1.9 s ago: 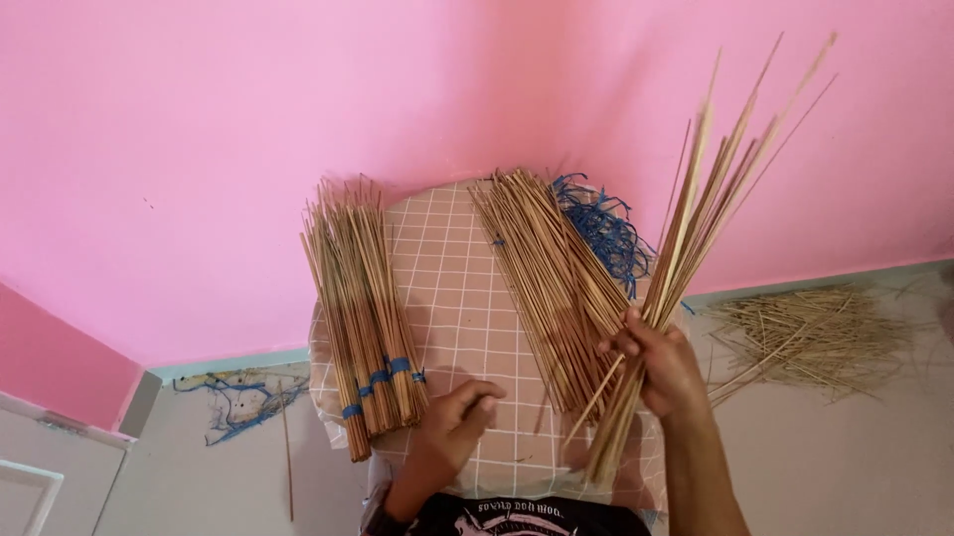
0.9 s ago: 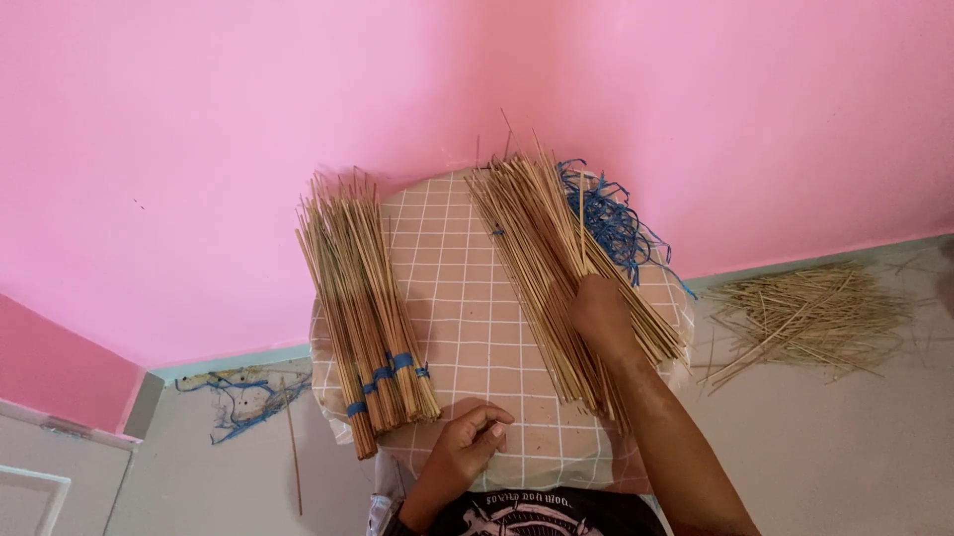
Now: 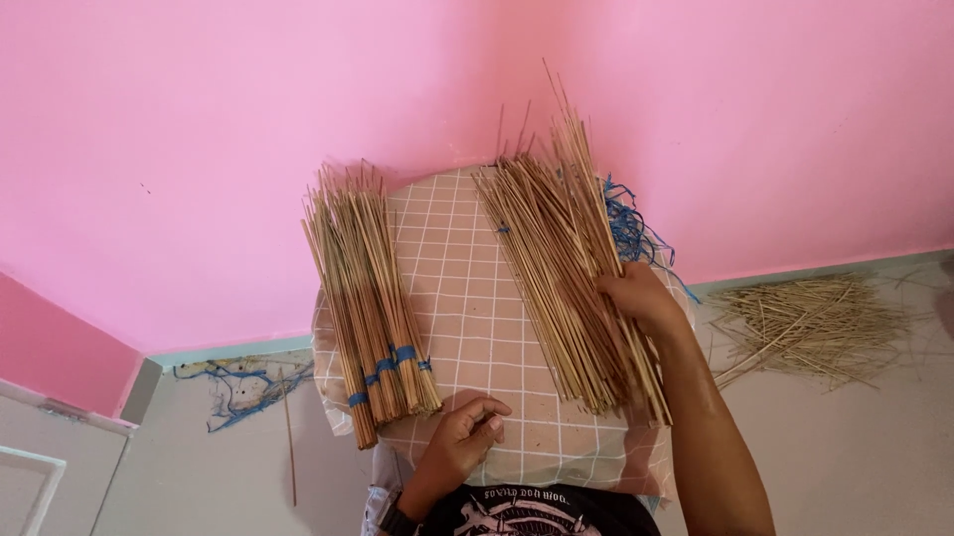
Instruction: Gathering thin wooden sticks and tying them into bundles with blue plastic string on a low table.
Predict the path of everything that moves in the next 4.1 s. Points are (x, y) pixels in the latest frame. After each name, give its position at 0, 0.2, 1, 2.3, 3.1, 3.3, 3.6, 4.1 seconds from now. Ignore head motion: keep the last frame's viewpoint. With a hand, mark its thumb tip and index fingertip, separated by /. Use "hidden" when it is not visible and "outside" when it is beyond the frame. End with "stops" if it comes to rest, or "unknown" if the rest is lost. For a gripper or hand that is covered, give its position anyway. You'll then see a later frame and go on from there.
bunch of thin wooden sticks: (608, 268) (615, 282) (639, 182) (534, 219) (503, 269) (501, 269) (512, 269) (510, 270)
left hand: (499, 424)/(511, 414) (500, 425)/(510, 415) (486, 412)/(501, 408) (482, 416)/(488, 401) (472, 274)/(473, 272) (472, 278)/(471, 274) (456, 290)/(459, 287) (464, 312)/(456, 300)
right hand: (603, 285)/(601, 289) (603, 287)/(604, 291) (564, 276)/(558, 260) (487, 327)/(490, 307) (487, 311)/(489, 306) (489, 304)/(489, 298) (503, 299)/(501, 294) (500, 302)/(505, 303)

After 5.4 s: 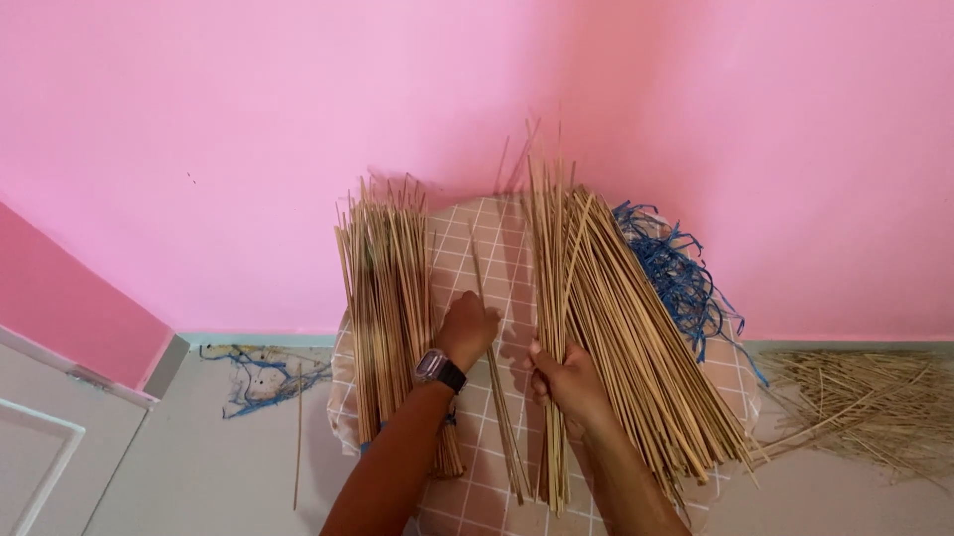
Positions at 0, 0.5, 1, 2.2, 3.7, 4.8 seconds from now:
left hand: (503, 313)/(483, 315) (488, 306)/(480, 300) (510, 295)/(511, 301) (492, 302)/(479, 291) (496, 318)/(486, 306) (497, 306)/(492, 294)

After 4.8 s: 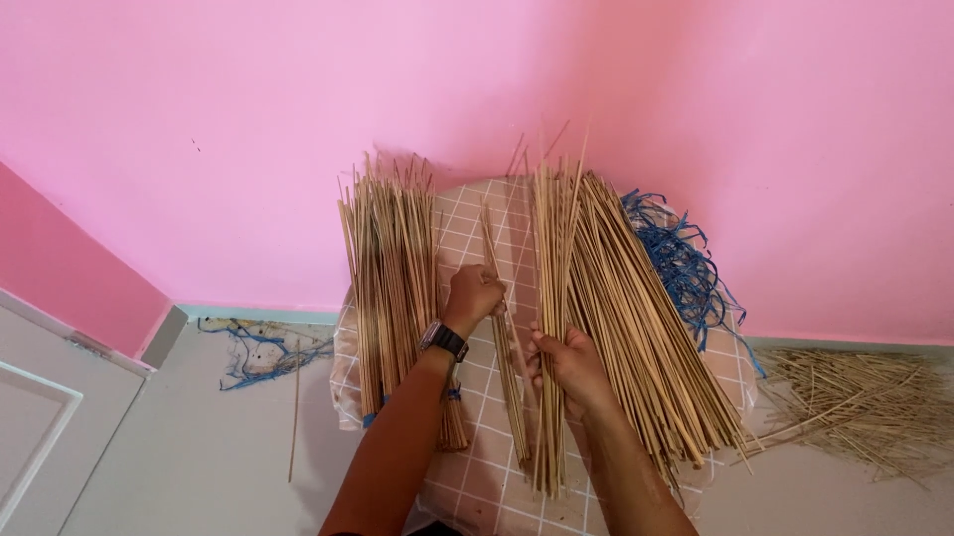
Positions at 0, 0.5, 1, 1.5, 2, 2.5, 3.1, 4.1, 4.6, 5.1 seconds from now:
left hand: (502, 290)/(497, 278) (501, 282)/(495, 272) (523, 263)/(526, 272) (488, 237)/(496, 243) (522, 286)/(478, 282) (501, 292)/(481, 283) (505, 292)/(487, 287) (495, 270)/(485, 282) (502, 295)/(486, 286) (527, 264)/(527, 267)

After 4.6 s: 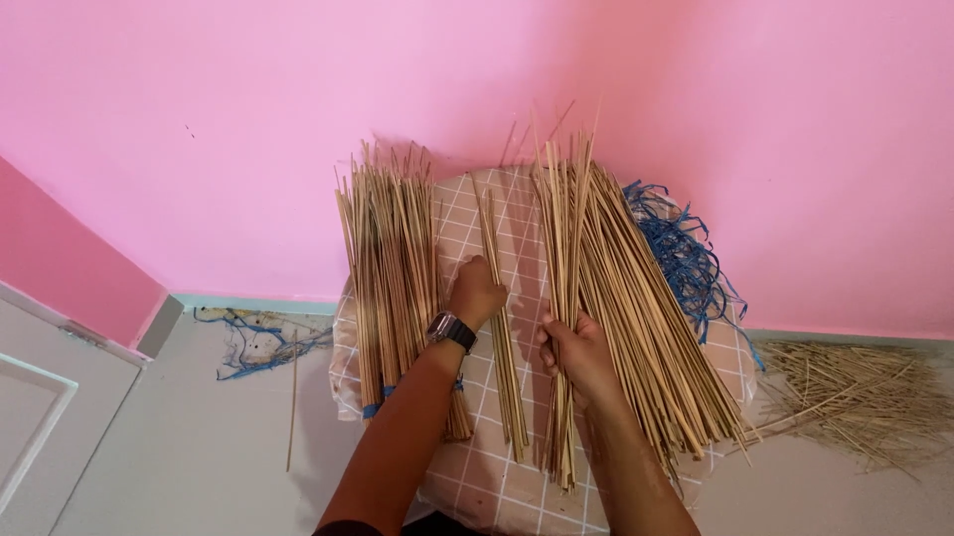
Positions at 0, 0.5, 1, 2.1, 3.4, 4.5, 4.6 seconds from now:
left hand: (501, 287)/(485, 278) (527, 255)/(526, 258) (498, 243)/(506, 244) (503, 289)/(488, 261) (492, 245)/(498, 243) (517, 260)/(517, 277) (520, 256)/(520, 275)

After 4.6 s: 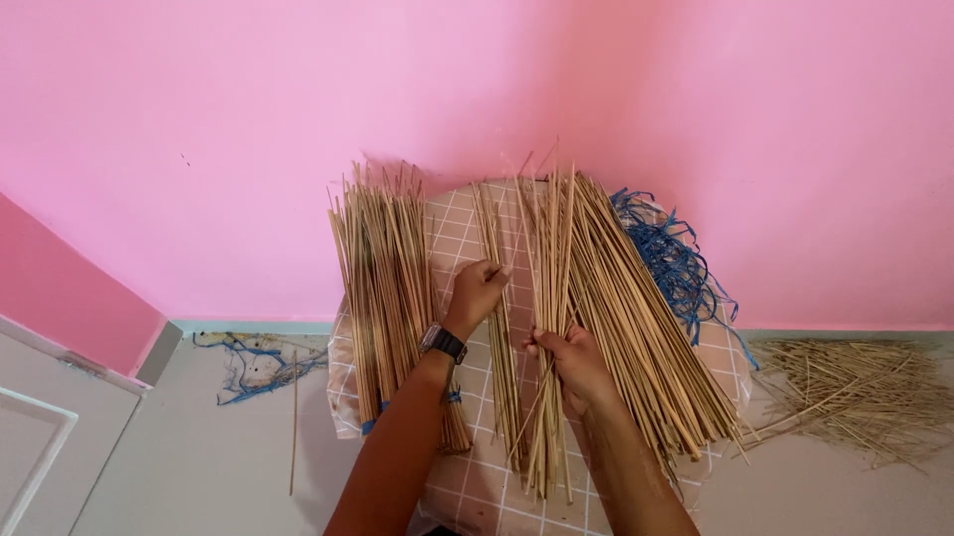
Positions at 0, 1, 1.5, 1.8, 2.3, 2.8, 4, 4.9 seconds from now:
left hand: (513, 265)/(514, 284) (494, 275)/(500, 274) (504, 294)/(484, 298) (514, 305)/(490, 292) (528, 276)/(521, 283) (493, 276)/(493, 279) (499, 278)/(502, 293) (491, 276)/(496, 286)

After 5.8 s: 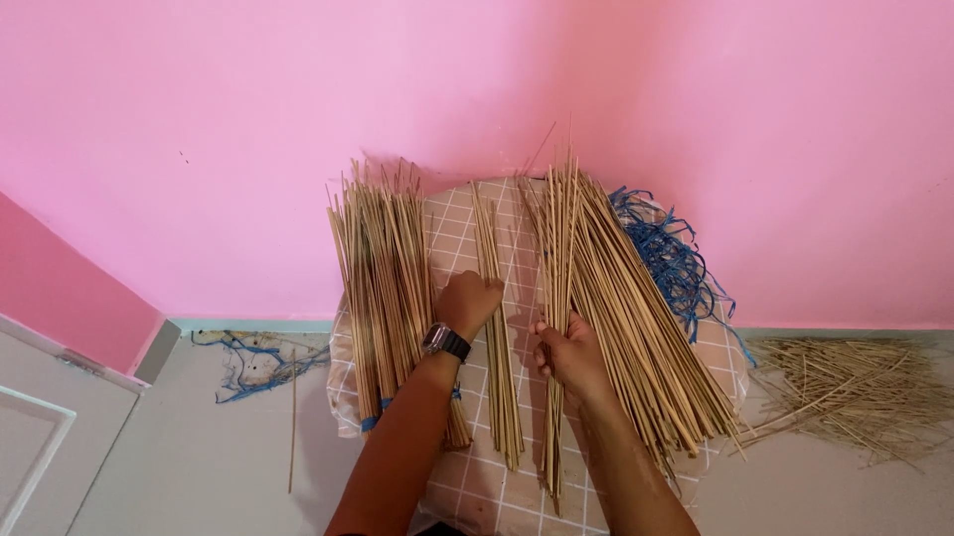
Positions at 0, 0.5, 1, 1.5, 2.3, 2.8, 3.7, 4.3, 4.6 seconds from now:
left hand: (495, 285)/(483, 296) (516, 300)/(475, 284) (508, 255)/(515, 263) (481, 262)/(483, 267) (506, 295)/(484, 288) (524, 276)/(519, 279) (488, 286)/(486, 296) (501, 264)/(509, 275) (526, 270)/(521, 272)
right hand: (544, 328)/(544, 322) (531, 345)/(528, 320) (535, 325)/(529, 320) (539, 338)/(534, 325) (535, 334)/(535, 323) (537, 328)/(535, 328) (542, 322)/(537, 323) (537, 330)/(536, 325) (534, 328)/(536, 326)

